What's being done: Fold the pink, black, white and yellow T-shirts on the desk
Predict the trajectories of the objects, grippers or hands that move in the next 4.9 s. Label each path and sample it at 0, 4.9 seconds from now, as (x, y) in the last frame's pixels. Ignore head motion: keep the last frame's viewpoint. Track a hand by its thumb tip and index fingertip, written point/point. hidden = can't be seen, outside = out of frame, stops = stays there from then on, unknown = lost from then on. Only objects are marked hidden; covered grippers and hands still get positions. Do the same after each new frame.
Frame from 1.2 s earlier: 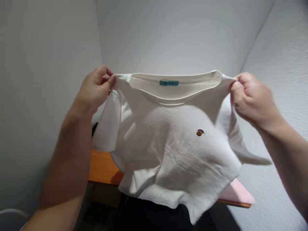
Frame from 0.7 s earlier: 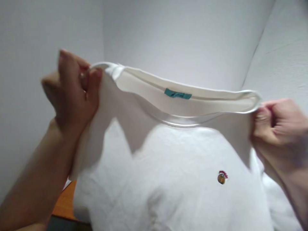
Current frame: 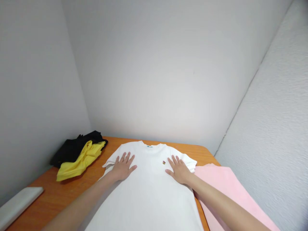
white T-shirt: (149, 189) (127, 189)
left hand: (136, 166)/(134, 157) (120, 147)/(118, 145)
right hand: (166, 169)/(168, 158) (116, 164)/(130, 152)

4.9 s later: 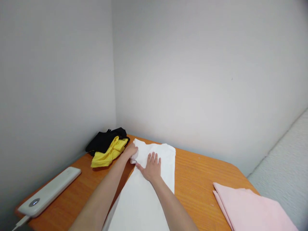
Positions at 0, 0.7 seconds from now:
white T-shirt: (147, 189) (145, 205)
left hand: (143, 146)/(140, 144) (148, 172)/(149, 162)
right hand: (139, 162)/(150, 153) (152, 169)/(155, 159)

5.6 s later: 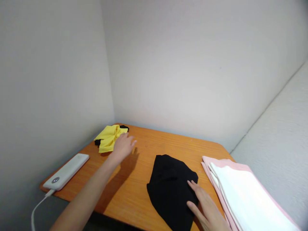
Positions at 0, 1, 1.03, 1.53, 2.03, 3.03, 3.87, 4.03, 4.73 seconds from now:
black printed T-shirt: (171, 189) (184, 208) (184, 209) (230, 227) hidden (159, 179) (158, 184) (150, 192) (150, 190)
left hand: (135, 144)/(134, 142) (163, 181)/(160, 184) (164, 184)/(161, 187) (142, 155)/(136, 153) (95, 138)/(97, 118) outside/(200, 214) (146, 203)/(144, 205) (128, 207)/(128, 209) (127, 189)/(125, 196)
right hand: (188, 203)/(187, 184) (163, 172)/(170, 176) (164, 174)/(171, 178) outside/(279, 180) outside (190, 152)/(192, 152) (169, 137)/(171, 134) (153, 143)/(154, 138) (142, 141)/(143, 139)

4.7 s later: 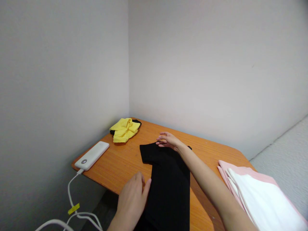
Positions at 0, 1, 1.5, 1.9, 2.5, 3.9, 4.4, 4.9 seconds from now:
black printed T-shirt: (168, 183) (179, 178) (179, 185) (179, 185) (182, 190) outside stops
yellow T-shirt: (125, 130) (125, 130) (125, 130) (125, 130) (125, 130) (125, 130) (127, 127) (166, 172)
left hand: (148, 179)/(145, 185) (176, 144)/(175, 146) (177, 160)/(178, 152) (169, 196)/(173, 172) (168, 174)/(159, 174) (172, 153)/(168, 147) (124, 133)/(127, 131) (181, 173)/(179, 171)
right hand: (159, 136)/(159, 134) (153, 189)/(164, 168) outside/(160, 192) outside/(176, 211) (197, 185)/(201, 189) unknown

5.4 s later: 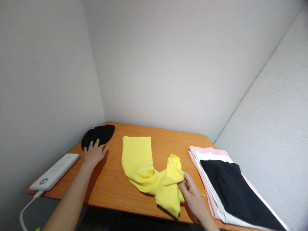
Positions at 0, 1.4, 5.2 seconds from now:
yellow T-shirt: (154, 176) (172, 171) (136, 163)
left hand: (117, 143)/(115, 140) (106, 90)/(103, 84) (128, 133)/(124, 132)
right hand: (178, 180)/(176, 179) (256, 104)/(259, 92) (132, 144)/(136, 137)

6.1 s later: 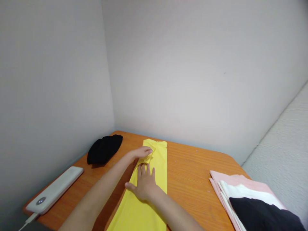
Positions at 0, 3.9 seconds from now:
yellow T-shirt: (147, 189) outside
right hand: (126, 182)/(139, 165) outside

